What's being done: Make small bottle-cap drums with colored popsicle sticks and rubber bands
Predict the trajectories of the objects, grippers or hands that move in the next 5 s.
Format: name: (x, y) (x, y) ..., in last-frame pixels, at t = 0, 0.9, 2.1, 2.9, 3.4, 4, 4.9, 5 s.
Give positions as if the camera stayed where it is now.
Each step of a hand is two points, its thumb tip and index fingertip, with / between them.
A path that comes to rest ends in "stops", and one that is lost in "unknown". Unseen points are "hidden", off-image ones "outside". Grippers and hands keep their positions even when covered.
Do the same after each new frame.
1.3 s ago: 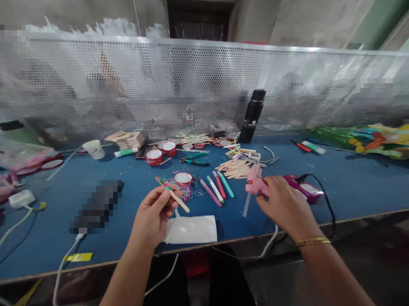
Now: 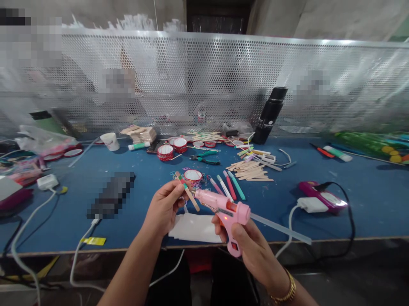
pink hot glue gun: (226, 211) (225, 210) (225, 213) (227, 217) (228, 217) (231, 219) (232, 224) (232, 224)
left hand: (187, 185)/(188, 185) (186, 185)/(187, 185) (184, 184)/(186, 185) (183, 184)/(184, 184) (183, 183)/(184, 184) (184, 183)/(183, 183) (181, 181)/(181, 181) (181, 181)/(180, 181)
right hand: (230, 222)/(211, 223) (229, 220)/(210, 224) (228, 224)/(213, 230) (230, 229)/(215, 232) (232, 230)/(217, 234) (234, 232)/(222, 237) (236, 236)/(226, 242) (236, 237)/(227, 243)

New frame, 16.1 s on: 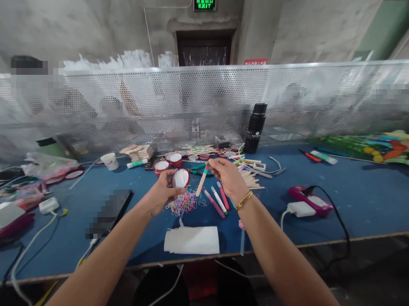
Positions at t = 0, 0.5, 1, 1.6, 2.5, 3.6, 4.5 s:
popsicle stick with colored stripes: (203, 178) (200, 186) (195, 178) (191, 186) (191, 186) (183, 183) (184, 185)
red and white bottle-cap drum: (181, 178) (173, 182) (181, 198) (190, 202) (191, 202) (185, 200) (185, 201)
left hand: (187, 188)/(177, 173) (176, 188)/(171, 180) (181, 189)/(175, 190) (189, 194)/(182, 197) (189, 194)/(182, 198) (183, 192)/(176, 195) (188, 204)/(180, 195)
right hand: (207, 158)/(210, 167) (198, 165)/(203, 173) (195, 163)/(197, 170) (188, 172)/(190, 179) (189, 174)/(191, 180) (183, 192)/(181, 180) (186, 196)/(184, 182)

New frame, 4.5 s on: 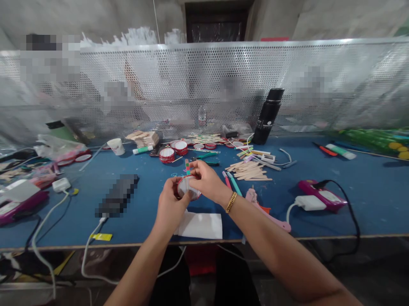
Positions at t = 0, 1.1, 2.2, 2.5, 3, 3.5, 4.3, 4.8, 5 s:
popsicle stick with colored stripes: (188, 172) (185, 169) (181, 169) (181, 169) (186, 170) (186, 170) (199, 159) (206, 153) (208, 151)
red and white bottle-cap drum: (189, 187) (187, 184) (182, 185) (183, 186) (187, 186) (187, 187) (196, 174) (202, 166) (203, 164)
left hand: (192, 190)/(184, 181) (191, 187)/(181, 179) (186, 188)/(182, 182) (187, 188)/(182, 182) (189, 189)/(185, 184) (185, 188)/(184, 183) (185, 195)/(182, 186) (198, 189)/(195, 178) (212, 193)/(211, 174)
right hand: (190, 182)/(188, 168) (187, 187)/(185, 170) (188, 181)/(189, 182) (188, 181)/(185, 179) (188, 180)/(189, 181) (187, 180)/(189, 181) (198, 167)/(199, 168) (204, 160)/(204, 162) (207, 158)/(207, 160)

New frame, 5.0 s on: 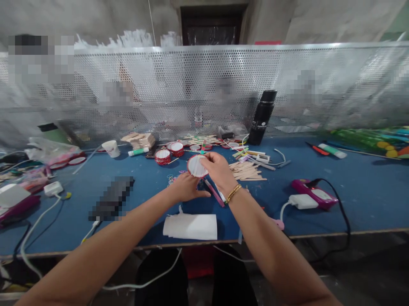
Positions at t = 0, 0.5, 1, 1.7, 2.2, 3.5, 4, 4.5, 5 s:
popsicle stick with colored stripes: (203, 152) (202, 154) (201, 154) (197, 157) (182, 170) (183, 170) (183, 170) stops
red and white bottle-cap drum: (198, 166) (198, 167) (197, 168) (194, 172) (183, 188) stops
left hand: (208, 195)/(207, 176) (194, 189)/(196, 183) (207, 178)/(206, 171) (194, 186)/(195, 176) (179, 180)/(181, 178) (179, 185)/(178, 179) (180, 187)/(181, 181) (184, 191)/(179, 182) (184, 190)/(177, 181)
right hand: (201, 160)/(202, 162) (200, 161)/(202, 163) (200, 161)/(200, 163) (196, 165)/(197, 167) (183, 179)/(186, 181) (184, 183)/(183, 180) (184, 182)/(184, 178) (184, 184)/(182, 178) (184, 187)/(182, 179)

